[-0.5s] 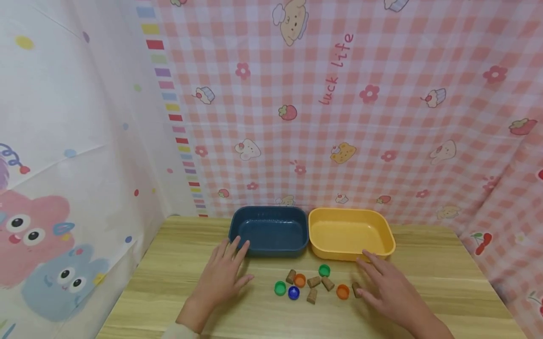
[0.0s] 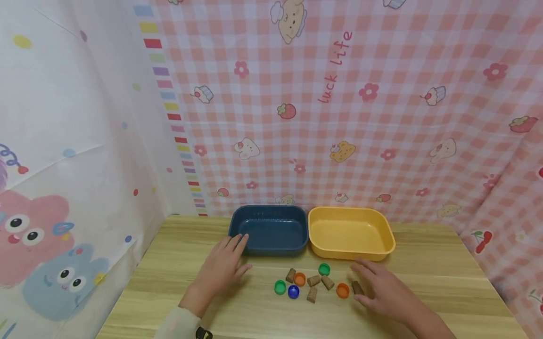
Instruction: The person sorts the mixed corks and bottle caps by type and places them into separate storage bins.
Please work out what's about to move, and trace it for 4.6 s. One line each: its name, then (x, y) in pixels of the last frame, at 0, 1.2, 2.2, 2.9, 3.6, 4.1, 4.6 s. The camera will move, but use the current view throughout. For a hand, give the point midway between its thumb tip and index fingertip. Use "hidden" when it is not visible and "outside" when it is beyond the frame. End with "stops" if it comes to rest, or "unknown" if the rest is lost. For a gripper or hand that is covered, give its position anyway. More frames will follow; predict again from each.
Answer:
brown cork: (357, 288) (357, 288) (356, 286) (356, 286) (352, 279) (347, 270) (340, 258)
right hand: (347, 275) (344, 276) (348, 279) (348, 282) (344, 275) (338, 267) (330, 254)

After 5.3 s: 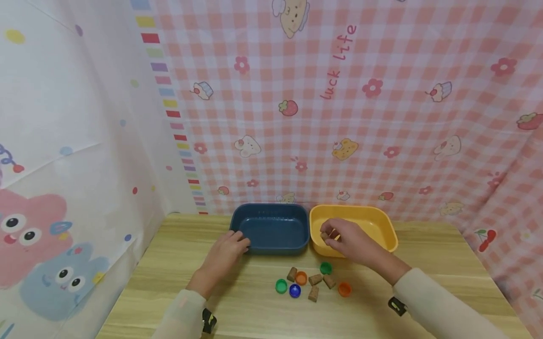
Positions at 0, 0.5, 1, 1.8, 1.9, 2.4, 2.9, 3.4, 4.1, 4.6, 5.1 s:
brown cork: (327, 234) (319, 229) (307, 226) (300, 224) (300, 224) (294, 225) (292, 225) (290, 229) (287, 239) stops
right hand: (319, 235) (310, 229) (300, 227) (294, 222) (294, 223) (289, 225) (286, 224) (283, 225) (285, 226) (290, 228) (294, 233)

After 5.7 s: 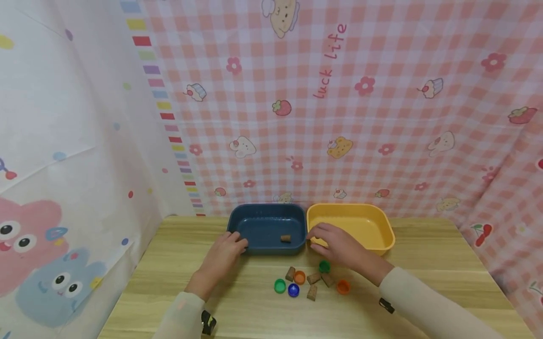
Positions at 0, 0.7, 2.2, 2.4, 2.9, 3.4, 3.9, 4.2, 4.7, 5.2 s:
orange bottle cap: (343, 287) (343, 287) (343, 287) (342, 286) (344, 285) (343, 281) (340, 272) (340, 262) (337, 253) (335, 238)
right hand: (305, 240) (321, 259) (334, 283) (333, 283) (335, 282) (334, 277) (331, 269) (332, 261) (329, 254) (328, 238)

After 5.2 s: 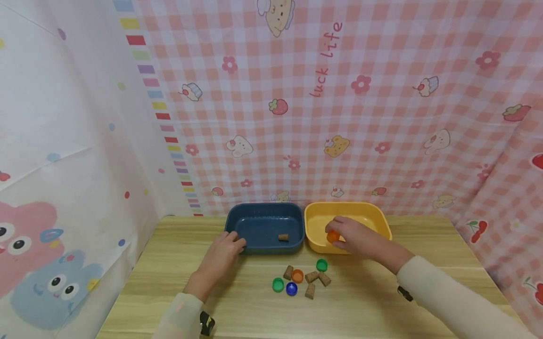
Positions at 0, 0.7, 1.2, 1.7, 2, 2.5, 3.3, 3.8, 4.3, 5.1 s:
orange bottle cap: (333, 236) (330, 224) (331, 220) (329, 219) (328, 219) (328, 223) (327, 231) stops
right hand: (326, 237) (323, 224) (323, 222) (321, 219) (321, 221) (321, 224) (323, 225) (324, 226) (322, 224) (321, 235)

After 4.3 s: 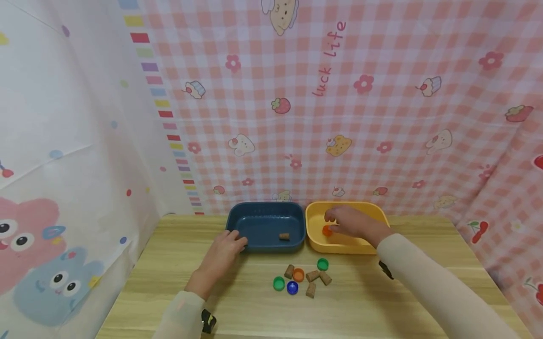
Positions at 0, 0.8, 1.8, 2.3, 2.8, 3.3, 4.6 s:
right hand: (323, 224) (322, 234) (320, 265) (318, 272) (318, 275) (318, 275) (320, 267)

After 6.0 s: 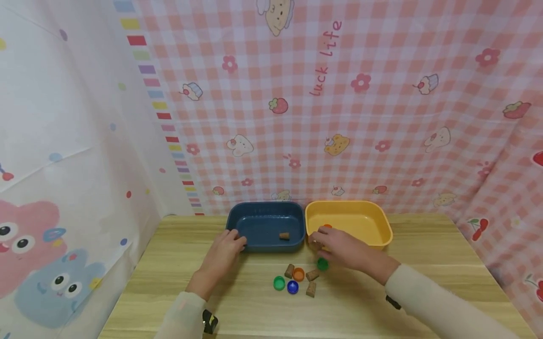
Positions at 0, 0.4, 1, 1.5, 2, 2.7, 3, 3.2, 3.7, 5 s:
brown cork: (316, 246) (307, 239) (293, 229) (290, 225) (290, 225) (283, 226) (283, 227) (282, 228) (270, 240) (270, 240)
right hand: (309, 247) (301, 240) (288, 231) (285, 226) (285, 226) (280, 226) (279, 228) (279, 229) (280, 229) (285, 228)

